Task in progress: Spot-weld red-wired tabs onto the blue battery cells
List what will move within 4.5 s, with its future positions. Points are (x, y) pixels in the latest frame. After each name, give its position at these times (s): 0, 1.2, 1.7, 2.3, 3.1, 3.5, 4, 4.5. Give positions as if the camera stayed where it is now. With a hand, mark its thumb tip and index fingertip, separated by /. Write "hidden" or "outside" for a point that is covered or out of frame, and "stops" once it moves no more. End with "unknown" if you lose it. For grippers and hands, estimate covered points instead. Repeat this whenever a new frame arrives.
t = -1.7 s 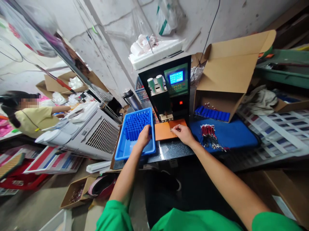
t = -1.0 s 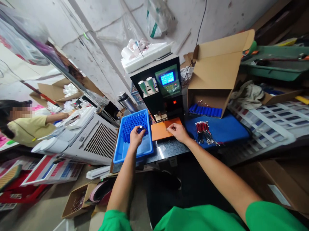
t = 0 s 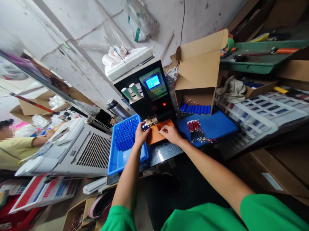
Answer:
blue battery cell: (145, 127) (154, 130) (154, 130) (154, 130) (155, 130) (154, 131) (157, 130) (158, 129)
red-wired metal tab: (161, 130) (157, 125) (156, 124) (157, 124) (157, 125) (158, 126) stops
left hand: (149, 129)/(146, 123) (159, 129)/(158, 126) (158, 129)/(158, 127) (159, 129)/(158, 128) (159, 129)/(158, 127) (159, 129)/(158, 127) (156, 132)/(155, 130) (160, 135)/(161, 137)
right hand: (159, 131)/(161, 133) (158, 122)/(159, 124) (156, 123)/(157, 125) (156, 123)/(157, 125) (157, 124)/(157, 125) (160, 127)/(163, 129) stops

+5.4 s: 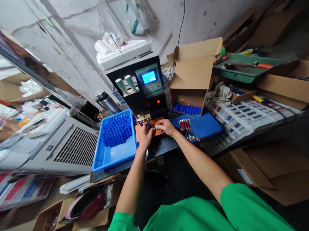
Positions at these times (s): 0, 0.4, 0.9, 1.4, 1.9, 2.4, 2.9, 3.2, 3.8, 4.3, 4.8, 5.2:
blue battery cell: (149, 127) (154, 131) (150, 128) (146, 126) (146, 127) (146, 127) (146, 127) (147, 127) (147, 127) (150, 126) (172, 107) (179, 103)
red-wired metal tab: (154, 128) (157, 129) (152, 126) (153, 123) (151, 123) (148, 123) (148, 123) (148, 123) (148, 123) (161, 113) (172, 105) (180, 98)
right hand: (155, 126)/(156, 128) (156, 126)/(158, 128) (154, 122)/(157, 125) (154, 121)/(157, 124) (151, 121)/(153, 124) (147, 121)/(150, 125) (148, 121)/(150, 124) (148, 122)/(151, 125) (148, 122)/(150, 124) (151, 127)/(150, 124) (169, 108)/(168, 106) (176, 107)/(176, 105)

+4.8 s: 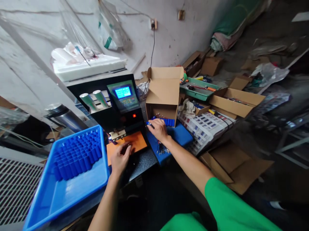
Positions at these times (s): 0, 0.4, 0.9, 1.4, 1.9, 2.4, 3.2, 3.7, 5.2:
blue battery cell: (150, 123) (157, 119) (157, 120) (160, 121) (160, 121) (160, 121) hidden hidden hidden
red-wired metal tab: (151, 121) (158, 114) (158, 115) hidden hidden hidden hidden hidden hidden
red-wired metal tab: hidden hidden hidden hidden (158, 136) (165, 123) (143, 141) (134, 156) (127, 141)
left hand: (131, 146)/(129, 143) (130, 147)/(130, 144) (131, 146)/(130, 144) (130, 146)/(130, 144) (130, 146)/(130, 144) (130, 146)/(130, 144) (141, 152)/(142, 152) (135, 156)/(135, 159) (128, 146)/(128, 144)
right hand: (148, 125)/(147, 122) (155, 122)/(155, 121) (156, 122)/(154, 119) (162, 130)/(161, 132) (159, 133)/(159, 134) (163, 121)/(166, 123) (142, 136)/(144, 137) (133, 155)/(135, 156) (126, 140)/(127, 142)

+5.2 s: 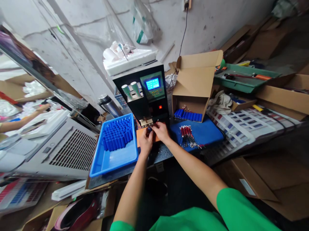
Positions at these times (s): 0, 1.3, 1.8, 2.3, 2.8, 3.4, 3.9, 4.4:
red-wired metal tab: (152, 126) (151, 127) (151, 127) (153, 128) (156, 128) (154, 132) (154, 131) (159, 131)
left hand: (152, 131)/(152, 129) (153, 131)/(152, 129) (153, 131)/(153, 130) (153, 131)/(152, 129) (152, 139)/(151, 139) (153, 135)/(154, 136) (153, 136)/(152, 135) (154, 135)/(153, 130)
right hand: (152, 125)/(152, 127) (151, 126)/(152, 128) (152, 127)/(153, 128) (153, 129)/(158, 132) (154, 128)/(159, 131) (154, 132)/(155, 133) (154, 130)/(157, 132) (156, 124)/(159, 128)

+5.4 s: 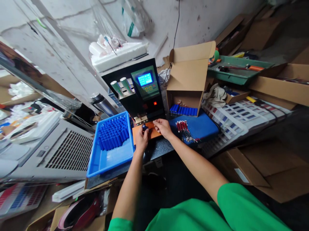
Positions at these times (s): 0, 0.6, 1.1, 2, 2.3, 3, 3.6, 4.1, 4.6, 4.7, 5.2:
blue battery cell: (144, 128) (144, 129) (145, 129) (145, 130) (145, 130) (149, 128) (178, 105) stops
red-wired metal tab: (153, 126) (147, 125) (147, 125) (147, 125) (147, 125) (166, 111) (180, 101) hidden hidden hidden hidden
right hand: (152, 121)/(155, 124) (147, 123)/(149, 125) (144, 124)/(146, 126) (146, 124)/(147, 126) (146, 124)/(147, 126) (148, 128)/(148, 129) (176, 107)/(175, 106) (174, 108)/(175, 107) (180, 104)/(179, 101) (184, 108)/(182, 107) (180, 120)/(180, 119)

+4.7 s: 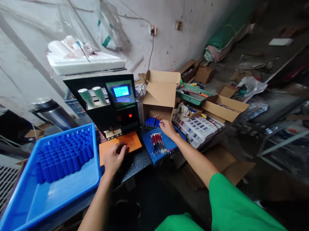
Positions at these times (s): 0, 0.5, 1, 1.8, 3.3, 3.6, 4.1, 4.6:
red-wired metal tab: hidden (156, 135) (157, 134) (161, 128) (126, 158) (124, 165) (133, 157) (137, 156)
left hand: (125, 146)/(124, 144) (124, 146)/(123, 144) (125, 146)/(124, 144) (125, 146)/(124, 144) (124, 162)/(125, 163) (125, 168)/(125, 172) (87, 174)/(84, 166) (77, 175)/(76, 168)
right hand: (160, 123)/(158, 123) (157, 135)/(157, 135) (158, 134)/(158, 135) (159, 124)/(163, 126) (128, 154)/(128, 153) (124, 167)/(126, 166) (127, 162)/(130, 163) (131, 159)/(134, 161)

